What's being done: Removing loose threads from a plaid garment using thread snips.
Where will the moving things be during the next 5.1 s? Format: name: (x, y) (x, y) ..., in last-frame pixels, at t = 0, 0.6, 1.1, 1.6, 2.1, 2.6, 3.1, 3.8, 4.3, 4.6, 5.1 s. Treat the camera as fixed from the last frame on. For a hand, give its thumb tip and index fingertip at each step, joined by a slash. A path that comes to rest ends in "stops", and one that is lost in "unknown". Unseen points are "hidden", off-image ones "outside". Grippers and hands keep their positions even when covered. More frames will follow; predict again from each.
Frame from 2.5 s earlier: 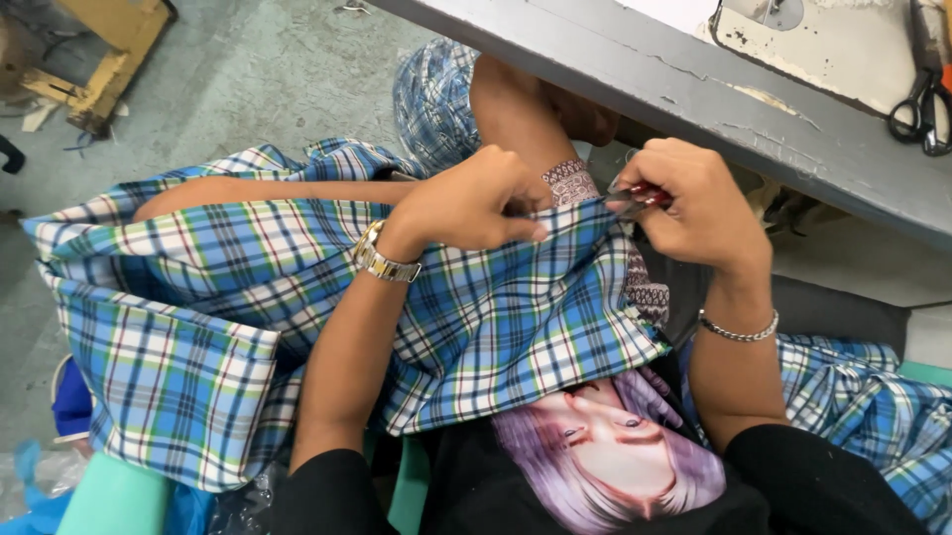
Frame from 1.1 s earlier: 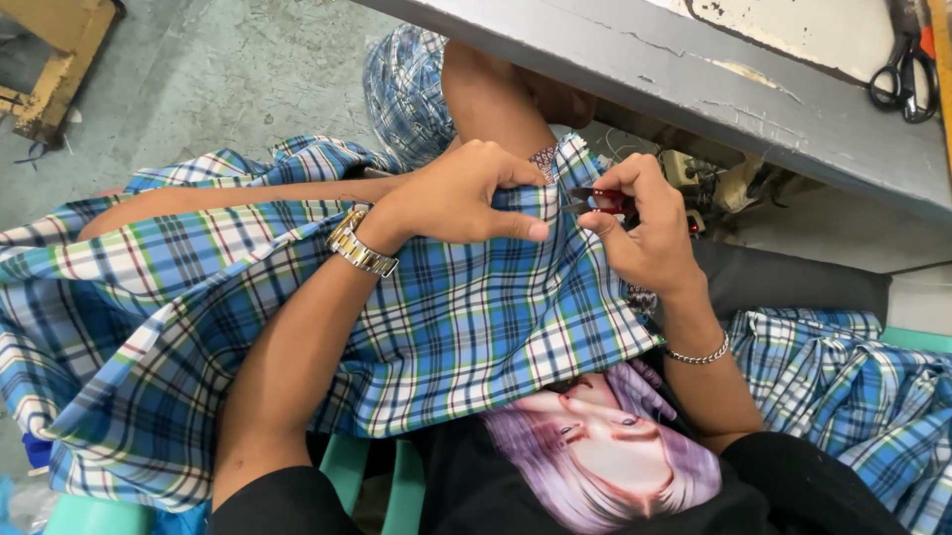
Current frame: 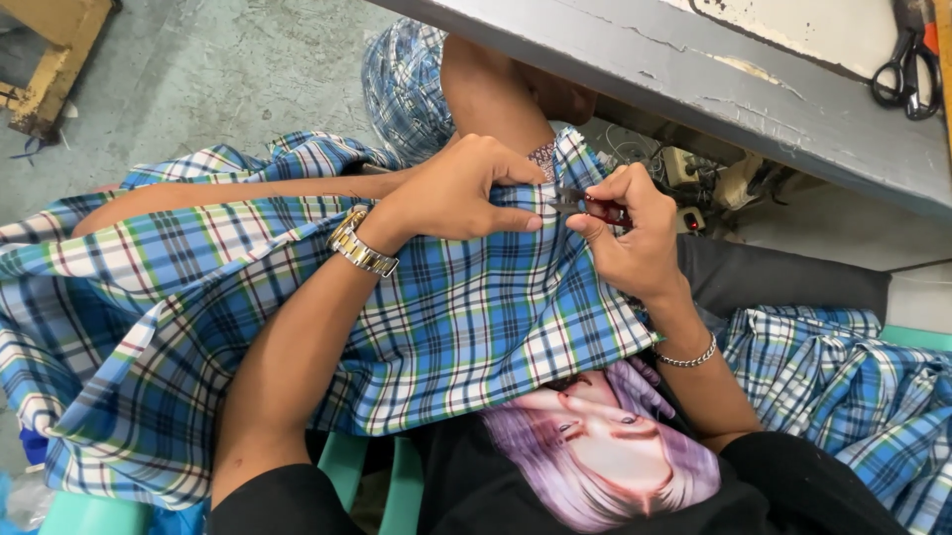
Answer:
red thread snips: (595, 207) (593, 209) (594, 209) (595, 204) (550, 216) (543, 217) (537, 217) (537, 218) (570, 189) (554, 182) (627, 211)
left hand: (545, 222)/(555, 205) (544, 221)/(554, 206) (543, 217)/(551, 204) (500, 220)/(518, 189) (479, 234)/(518, 191) (484, 239)/(521, 193) (488, 244)/(519, 194) (489, 247)/(522, 193) (514, 225)/(523, 199) (515, 174)/(504, 197) (568, 252)/(564, 221)
right hand: (569, 213)/(596, 198) (569, 213)/(595, 204) (574, 210)/(598, 207) (570, 215)/(592, 191) (533, 233)/(543, 206) (522, 235)/(539, 210) (515, 228)/(534, 210) (516, 228)/(533, 209) (555, 203)/(552, 168) (535, 219)/(520, 180) (587, 240)/(609, 225)

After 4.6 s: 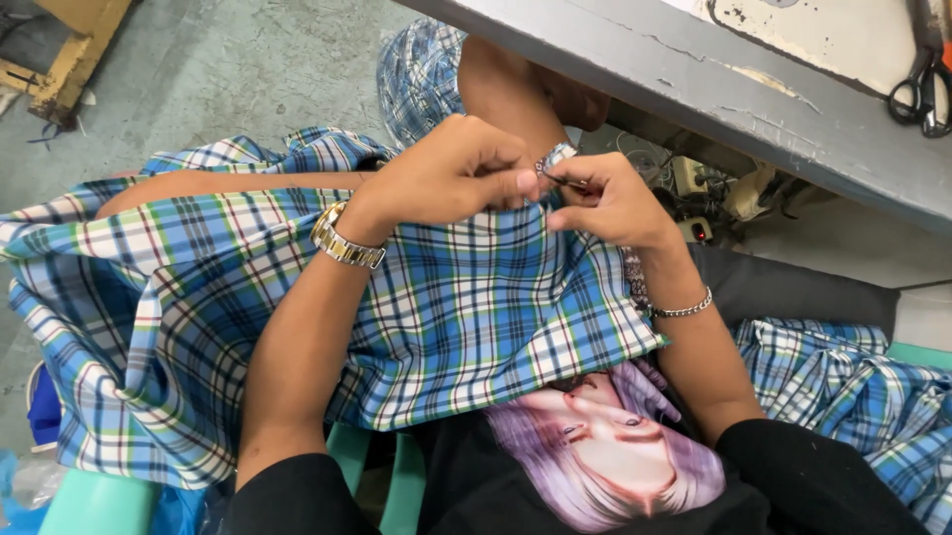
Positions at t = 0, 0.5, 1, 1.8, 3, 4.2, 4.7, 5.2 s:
red thread snips: (571, 183) (642, 215) (752, 243) (679, 205) (611, 239) (596, 239) stops
left hand: (534, 173)/(522, 196) (583, 253)/(580, 222) (576, 216)/(562, 225) (576, 254)/(583, 240) (548, 258)/(571, 210) stops
right hand: (551, 219)/(536, 180) (601, 242)/(624, 227) (696, 239)/(721, 252) (645, 217)/(662, 173) (591, 246)/(599, 231) (578, 244)/(585, 232) stops

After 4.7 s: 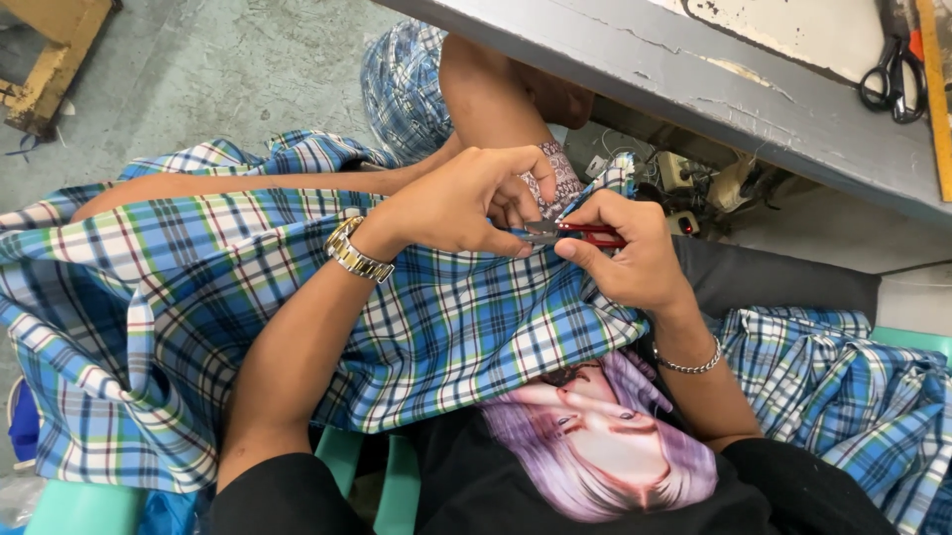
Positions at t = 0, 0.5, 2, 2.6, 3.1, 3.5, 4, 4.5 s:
blue plaid garment: (394, 309) (394, 309) (424, 303) (399, 301) (375, 299) (383, 296) (415, 304) (415, 308)
red thread snips: (574, 232) (575, 231) (842, 243) (786, 255) (725, 221) (741, 221) (774, 247) (801, 257)
left hand: (529, 257)/(551, 204) (529, 256)/(549, 204) (553, 234)/(545, 232) (508, 268)/(471, 223) (507, 231)/(536, 197) (522, 248)/(547, 197) (586, 258)/(595, 245) (579, 263)/(538, 255)
right hand: (553, 240)/(562, 226) (554, 238)/(562, 224) (836, 227)/(822, 256) (791, 258)/(795, 279) (704, 219)/(714, 233) (709, 216)/(733, 247) (739, 228)/(763, 271) (761, 235)/(785, 275)

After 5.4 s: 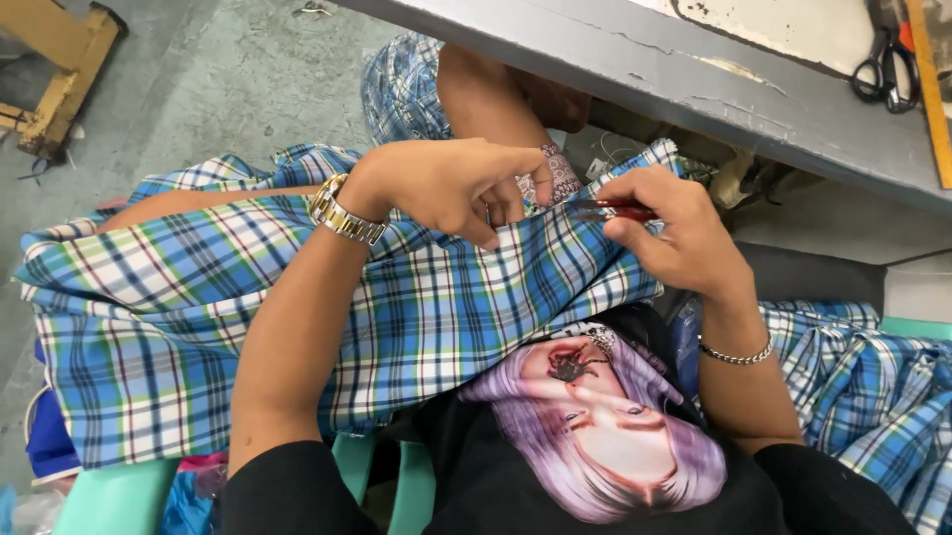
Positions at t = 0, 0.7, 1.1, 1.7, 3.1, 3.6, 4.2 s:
blue plaid garment: (387, 300) (388, 299) (390, 299) (391, 299) (398, 300) (397, 301) (408, 316)
red thread snips: (614, 210) (600, 194) (597, 202) (588, 204) (597, 216) (605, 211) (614, 196)
left hand: (491, 242)/(542, 199) (530, 247)/(558, 206) (539, 221)/(555, 197) (531, 216)/(555, 185) (542, 207)/(564, 197) (547, 206)/(544, 199) (576, 236)/(576, 227)
right hand: (602, 221)/(595, 198) (596, 201)/(583, 187) (589, 216)/(579, 197) (573, 209)/(559, 202) (580, 225)/(582, 221) (585, 219)/(581, 210) (601, 200)/(591, 191)

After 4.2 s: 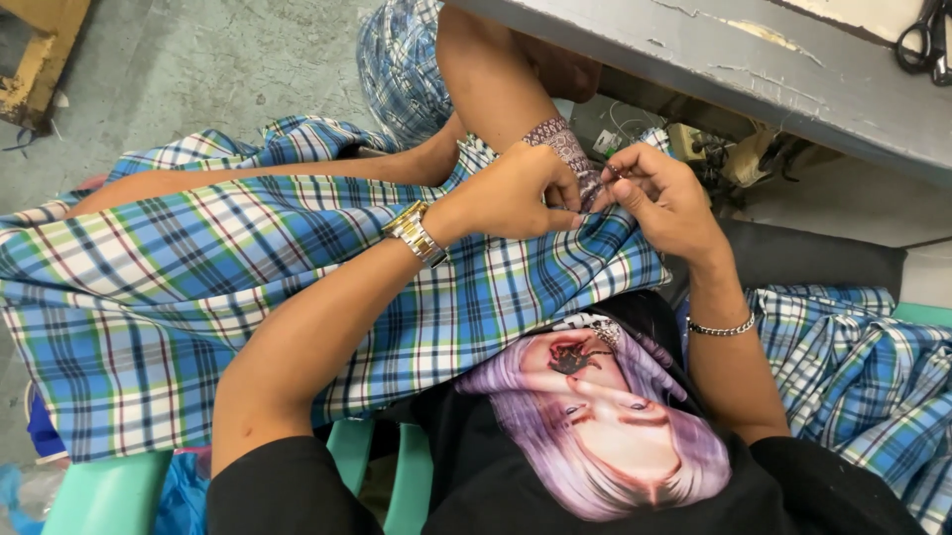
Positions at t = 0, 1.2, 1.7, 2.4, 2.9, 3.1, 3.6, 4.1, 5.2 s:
blue plaid garment: (405, 305) (397, 307) (390, 301) (388, 302) (390, 300) (392, 298) (389, 293) (392, 279) (401, 295)
red thread snips: (625, 178) (668, 219) (620, 209) (635, 208) (642, 195) (648, 194) (599, 213) (668, 193) (641, 225)
left hand: (583, 222)/(582, 211) (573, 242)/(573, 242) (564, 222)/(562, 232) (560, 204)/(550, 222) (558, 163)/(563, 181) (527, 97)/(535, 126) (509, 205)/(486, 212) (549, 193)/(530, 190) (522, 275)/(512, 255)
right hand: (610, 183)/(599, 172) (648, 233)/(650, 212) (612, 217)/(596, 195) (607, 210)/(615, 199) (615, 185)/(611, 184) (618, 183)/(611, 180) (566, 229)/(566, 203) (638, 201)/(646, 198) (612, 243)/(614, 223)

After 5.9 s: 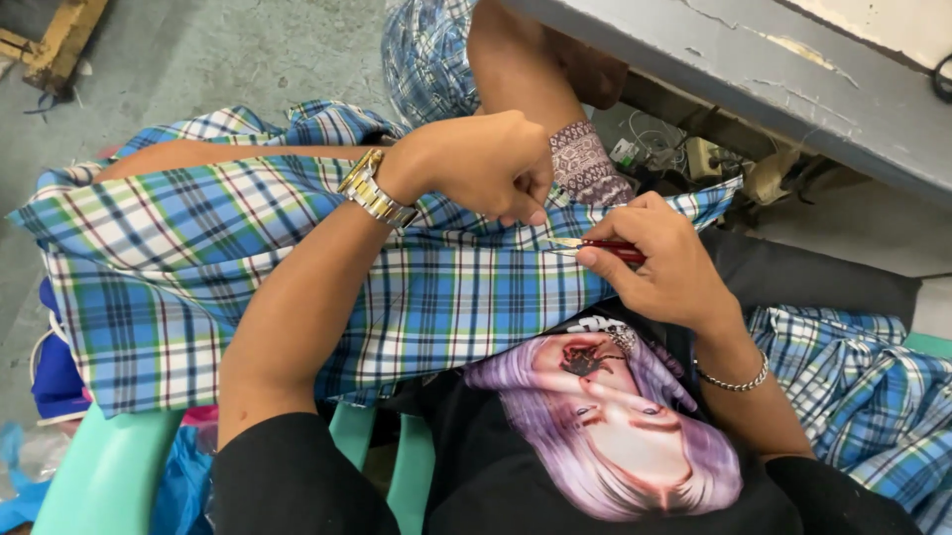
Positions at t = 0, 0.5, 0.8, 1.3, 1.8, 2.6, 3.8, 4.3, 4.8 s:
blue plaid garment: (390, 279) (387, 279) (383, 279) (383, 280) (383, 281) (380, 281) (409, 293) (421, 296) (435, 278)
red thread snips: (595, 247) (552, 249) (559, 249) (549, 262) (554, 268) (536, 260) (628, 204) (707, 199) hidden
left hand: (545, 224)/(522, 224) (552, 215)/(511, 217) (552, 211)/(512, 213) (551, 213)/(514, 213) (550, 213)/(512, 211) (549, 208)/(514, 207) (553, 231)/(510, 224) (585, 252)/(584, 237) (627, 207)/(604, 204)
right hand: (578, 257)/(585, 244) (526, 253)/(546, 254) (532, 247)/(548, 255) (527, 263)/(542, 267) (533, 269)/(547, 273) (515, 259)/(528, 266) (644, 196)/(625, 205) (742, 199)/(702, 190) (728, 192)/(712, 192)

